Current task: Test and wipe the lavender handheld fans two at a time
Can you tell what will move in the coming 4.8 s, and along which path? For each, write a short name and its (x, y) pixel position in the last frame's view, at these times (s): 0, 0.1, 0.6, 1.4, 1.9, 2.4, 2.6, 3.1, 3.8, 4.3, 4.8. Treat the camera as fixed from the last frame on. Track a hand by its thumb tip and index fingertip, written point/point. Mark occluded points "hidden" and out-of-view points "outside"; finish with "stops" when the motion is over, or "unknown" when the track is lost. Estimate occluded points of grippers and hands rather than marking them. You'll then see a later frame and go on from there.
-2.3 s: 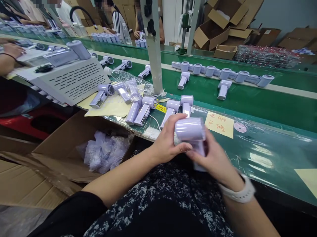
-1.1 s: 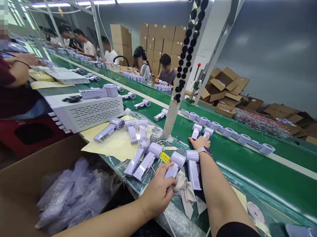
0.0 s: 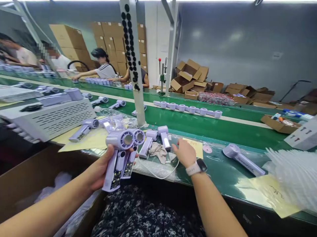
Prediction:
lavender handheld fan: (116, 158) (112, 160) (121, 152) (117, 156) (110, 156) (112, 161) (115, 162) (89, 213) (102, 192) (103, 182) (126, 157)
lavender handheld fan: (132, 153) (128, 153) (128, 146) (120, 147) (118, 146) (117, 150) (119, 151) (99, 195) (109, 186) (109, 175) (138, 166)
white charging cable: (162, 178) (161, 180) (124, 210) (122, 218) (128, 216) (131, 215) (133, 215) (158, 179) (158, 179) (158, 179) hidden
white wiping cloth: (158, 151) (158, 151) (158, 151) (158, 151) (158, 151) (158, 151) (158, 151) (158, 151) (141, 171) (156, 149) (155, 151)
left hand: (110, 145)/(127, 153) (108, 146)/(128, 152) (92, 143)/(127, 151) (90, 155)/(129, 157) (88, 146)/(121, 157) (85, 160)/(125, 163) (91, 163)/(129, 164) (76, 219)/(109, 219) (94, 177)/(123, 197) (92, 170)/(120, 189) (126, 159)/(134, 148)
right hand: (166, 146)/(168, 148) (168, 144)/(171, 143) (130, 191)/(134, 207) (132, 184)/(131, 201) (133, 189)/(134, 205) (139, 177)/(143, 200) (138, 179)/(140, 196) (163, 147)/(161, 145) (136, 165)/(137, 148) (152, 139)/(153, 136) unknown

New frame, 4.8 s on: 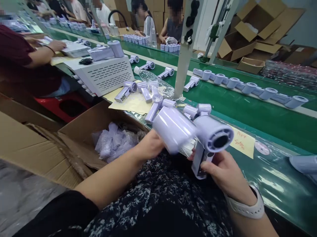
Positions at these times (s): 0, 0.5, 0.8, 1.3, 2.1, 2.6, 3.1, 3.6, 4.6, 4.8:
lavender handheld fan: (172, 132) (181, 135) (184, 135) (186, 137) (182, 136) (182, 139) (181, 144) (197, 156) (200, 155) (197, 153)
lavender handheld fan: (195, 154) (221, 152) (219, 149) (224, 151) (220, 151) (222, 155) (218, 159) (226, 164) (231, 165) (224, 160)
left hand: (175, 136)/(180, 123) (188, 155)/(189, 136) (192, 150)/(188, 138) (194, 156)/(190, 140) (192, 146)/(185, 138) (190, 148)/(187, 138) (183, 135)/(182, 137) (199, 167)/(196, 145) (197, 166)/(192, 141) (196, 158)/(189, 140)

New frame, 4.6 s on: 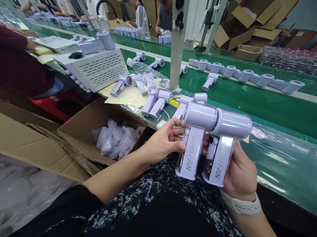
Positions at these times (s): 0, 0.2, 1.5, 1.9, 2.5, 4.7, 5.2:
lavender handheld fan: (193, 138) (191, 137) (182, 130) (179, 138) (182, 154) hidden (176, 166)
lavender handheld fan: (224, 146) (217, 144) (271, 142) (275, 169) hidden hidden hidden
white wiping cloth: (198, 121) (198, 121) (198, 121) (198, 121) (198, 121) (173, 138) (173, 137)
left hand: (189, 145)/(186, 128) (188, 139)/(184, 127) (189, 121)/(177, 104) (186, 119)/(174, 97) (195, 152)/(189, 125) unknown
right hand: (230, 135)/(220, 129) (223, 134)/(213, 129) (256, 148)/(270, 137) (259, 155)/(278, 134) unknown

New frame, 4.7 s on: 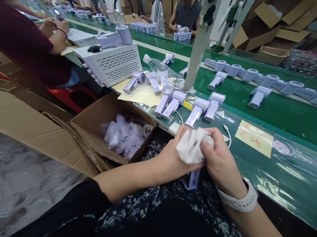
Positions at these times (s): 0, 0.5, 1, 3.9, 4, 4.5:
lavender handheld fan: hidden (193, 177) (193, 166) hidden hidden hidden
lavender handheld fan: (217, 80) (217, 80) (217, 80) hidden (182, 124) (185, 123)
lavender handheld fan: (259, 96) (259, 96) (259, 96) hidden (200, 123) (210, 121)
white charging cable: (229, 140) (229, 140) hidden (211, 164) (210, 164) (184, 181)
white wiping cloth: (192, 145) (193, 145) (230, 131) (226, 124) stops
right hand: (198, 135)/(198, 134) (201, 143)/(196, 134) (241, 125)/(231, 129) (223, 138)/(230, 149) (228, 144)/(230, 147) (193, 162)/(185, 171)

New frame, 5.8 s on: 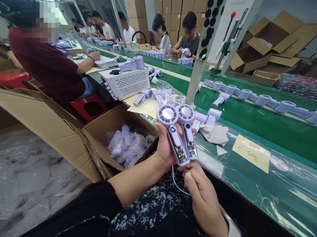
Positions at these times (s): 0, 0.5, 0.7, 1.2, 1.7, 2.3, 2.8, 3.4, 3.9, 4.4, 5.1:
lavender handheld fan: (173, 133) (180, 137) (182, 139) (186, 136) (185, 136) (183, 135) (174, 130) (188, 139) (192, 141) (194, 142) (194, 139)
lavender handheld fan: (188, 130) (195, 134) (196, 136) (203, 138) (200, 137) (198, 136) (185, 129) (234, 154) (220, 154) (222, 155) (224, 156)
white charging cable: (177, 186) (170, 184) (170, 186) (176, 187) (176, 187) (176, 185) (188, 178) hidden hidden hidden hidden
left hand: (157, 119)/(181, 136) (164, 125)/(188, 143) (167, 130)/(189, 145) (196, 155)/(191, 141) (168, 128)/(190, 141) (167, 126)/(189, 141) (170, 121)/(183, 134) (196, 153)/(196, 136) (201, 158)/(200, 140) (202, 160)/(201, 142) (201, 148)/(198, 140)
right hand: (187, 174)/(180, 183) (187, 172)/(182, 192) (189, 169)/(184, 189) (191, 167)/(184, 181) (189, 167)/(182, 179) (188, 165)/(180, 172) (200, 166)/(197, 164) (228, 161)/(221, 152) (217, 159)/(212, 152) (218, 163)/(212, 155) (221, 160)/(214, 157)

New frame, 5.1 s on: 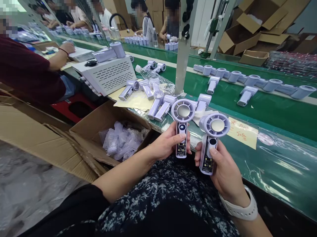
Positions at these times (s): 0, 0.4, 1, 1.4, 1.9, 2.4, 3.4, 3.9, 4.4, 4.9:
lavender handheld fan: (182, 127) (182, 127) (184, 131) (190, 138) (189, 141) (198, 146) (190, 155) (173, 139) (190, 150) (254, 124)
lavender handheld fan: (212, 140) (216, 142) (216, 145) (216, 149) (222, 154) (229, 155) hidden hidden (227, 151) (263, 139)
left hand: (188, 135)/(186, 128) (189, 136)/(188, 127) (194, 143)/(186, 133) (184, 133)/(183, 135) (187, 131)/(195, 142) (195, 149)/(192, 130) (188, 168)/(186, 147) (178, 111)/(170, 94) (187, 142)/(179, 109) (269, 131)/(272, 101)
right hand: (208, 145)/(202, 142) (212, 146)/(205, 144) (224, 143)/(208, 144) (224, 146)/(213, 145) (230, 143)/(215, 147) (235, 142)/(225, 131) unknown

